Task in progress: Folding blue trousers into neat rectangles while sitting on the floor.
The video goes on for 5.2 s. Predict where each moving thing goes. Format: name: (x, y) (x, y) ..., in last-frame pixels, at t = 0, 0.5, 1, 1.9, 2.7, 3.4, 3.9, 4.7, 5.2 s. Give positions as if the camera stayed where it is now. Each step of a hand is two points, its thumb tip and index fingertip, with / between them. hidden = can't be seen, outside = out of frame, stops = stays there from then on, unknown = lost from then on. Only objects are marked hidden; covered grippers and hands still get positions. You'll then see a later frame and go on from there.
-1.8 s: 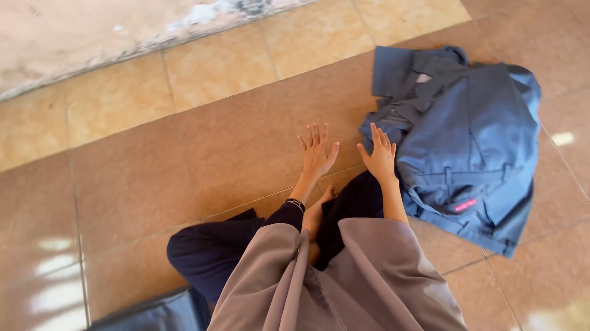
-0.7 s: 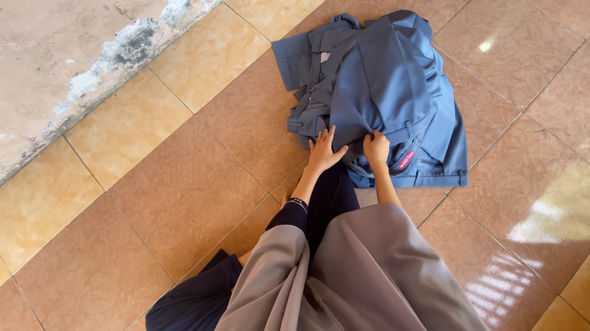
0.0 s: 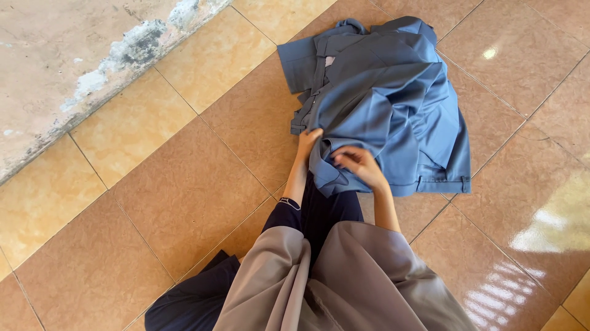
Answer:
blue trousers: (369, 106) (364, 107) (354, 117) (323, 120) (210, 160) (198, 179) (191, 184) (189, 191) (156, 206)
left hand: (323, 130)/(322, 133) (325, 144)/(324, 141) (333, 162)/(306, 123) (287, 126)/(266, 121) (194, 177)/(166, 195) (220, 207)/(192, 216) (232, 213)/(208, 217) (183, 218)/(171, 212) (189, 222)/(164, 199)
right hand: (337, 158)/(334, 155) (359, 146)/(394, 118) (345, 143)/(345, 138) (350, 131)/(363, 113) (260, 142)/(252, 128) (247, 186)/(243, 160) (259, 174)/(260, 171) (249, 147)/(255, 145) (185, 224)/(190, 217)

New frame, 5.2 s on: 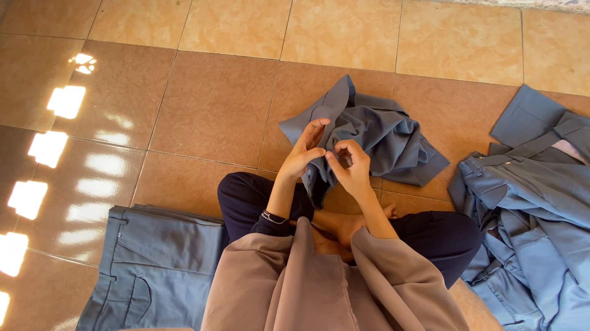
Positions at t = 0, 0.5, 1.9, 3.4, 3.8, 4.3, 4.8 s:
blue trousers: (360, 133) (359, 135) (353, 148) (314, 128) (315, 134) (308, 142) (346, 150)
left hand: (326, 154)/(329, 120) (311, 156)/(313, 135) (265, 127)/(267, 115) (296, 127)/(297, 125) (269, 113)/(260, 115) (246, 112)/(250, 101) (231, 118)/(223, 108)
right hand: (326, 154)/(335, 153) (344, 146)/(348, 127) (392, 161)/(396, 156) (381, 174)/(387, 164) (411, 162)/(419, 163) (394, 181)/(394, 177) (466, 174)/(470, 170)

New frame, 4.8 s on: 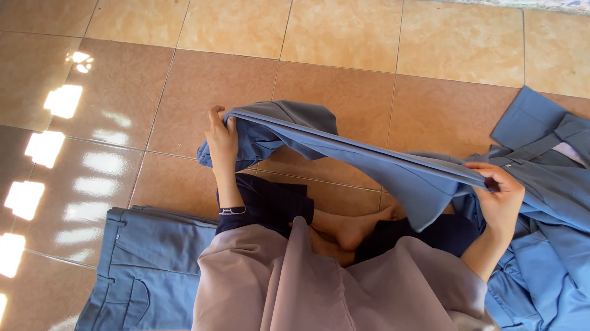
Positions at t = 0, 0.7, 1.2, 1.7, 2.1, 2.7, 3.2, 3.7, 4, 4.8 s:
blue trousers: (346, 152) (328, 152) (340, 152) (323, 105) (331, 132) (299, 126) (285, 130) (285, 125) stops
left hand: (231, 118)/(222, 108) (234, 112)/(220, 95) (267, 98)/(249, 83) (216, 123)/(207, 114) (296, 166)/(286, 137) (267, 151)/(261, 136) (280, 166)/(275, 138) (276, 152)/(277, 142) (270, 152)/(267, 142) (285, 161)/(285, 148)
right hand: (466, 177)/(471, 173) (429, 174)/(434, 170) (477, 156)/(478, 150) (440, 167)/(438, 156) (392, 186)/(395, 173) (399, 181)/(412, 166) (401, 170)/(392, 174) (423, 168)/(417, 167) (400, 172)/(405, 165) (405, 169)/(404, 157)

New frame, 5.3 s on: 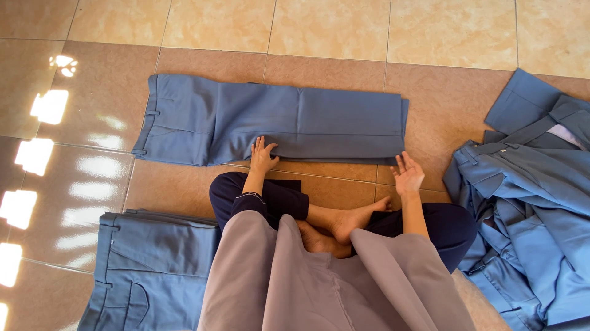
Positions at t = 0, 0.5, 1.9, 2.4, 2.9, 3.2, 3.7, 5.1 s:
blue trousers: (271, 121) (275, 122) (284, 125) (303, 131) (290, 129) (290, 129) (284, 129) (261, 127)
left hand: (277, 158)/(276, 144) (269, 157)/(268, 141) (291, 163)/(276, 147) (288, 160)/(283, 153) (288, 158)/(284, 153) (314, 152)/(316, 146) (358, 159)/(365, 157) (263, 148)/(254, 142)
right hand: (413, 160)/(406, 151) (406, 164)/(407, 161) (436, 156)/(438, 143) (448, 152)/(442, 139) (375, 170)/(376, 161) (377, 166)/(375, 166) (364, 171)/(369, 164) (334, 182)/(344, 165)

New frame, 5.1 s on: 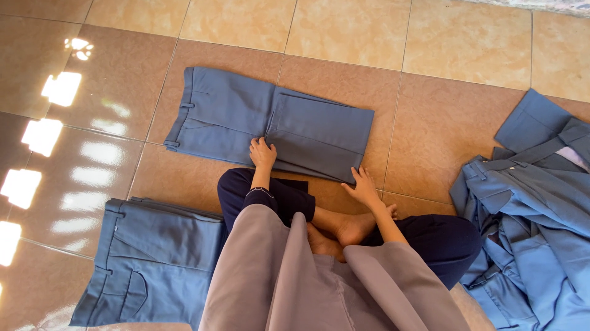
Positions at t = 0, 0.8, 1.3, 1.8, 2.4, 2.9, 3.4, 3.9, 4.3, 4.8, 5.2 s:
blue trousers: (272, 124) (338, 132) (365, 139) (357, 141) (345, 138) (339, 136) (325, 134) (321, 132) (332, 128) (344, 131) (345, 132)
left hand: (272, 145)/(263, 138) (285, 144)/(283, 137) (290, 152)/(284, 141) (290, 152)/(285, 141) (367, 168)/(369, 160) (334, 151)/(341, 143) (276, 134)/(284, 124) (313, 165)/(294, 142) (322, 174)/(313, 145) (312, 151)/(299, 136) (312, 161)/(297, 154)
right hand: (341, 185)/(352, 169) (443, 164)/(450, 154) (419, 167)/(424, 166) (381, 178)/(381, 173) (365, 179)/(365, 170) (377, 172)/(392, 161) (350, 185)/(362, 162) (353, 186)/(349, 171) (347, 179)/(352, 183) (376, 168)/(379, 164) (375, 175)/(380, 172)

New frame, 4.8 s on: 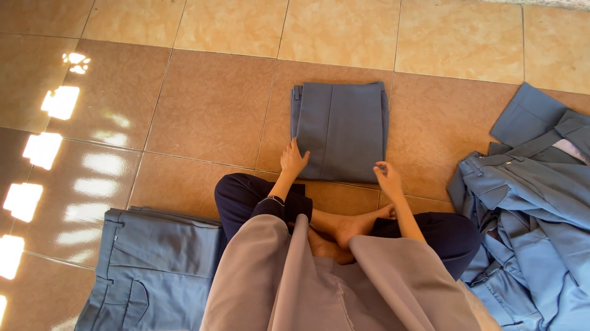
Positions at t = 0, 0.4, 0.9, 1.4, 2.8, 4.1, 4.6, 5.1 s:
blue trousers: (339, 131) (341, 132) (342, 138) (342, 137) (342, 142) (367, 135) (368, 142) (365, 148)
left hand: (309, 153)/(295, 138) (309, 163)/(294, 157) (312, 160)/(302, 153) (312, 169)/(300, 160) (314, 170)/(302, 163) (352, 167)/(348, 153) (322, 156)/(323, 154) (317, 157)/(308, 159)
right hand: (373, 167)/(376, 163) (372, 174)/(378, 171) (367, 178)/(370, 176) (368, 174)/(377, 167) (371, 173)/(372, 172) (389, 146)/(398, 126) (320, 161)/(324, 155) (392, 176)/(405, 173)

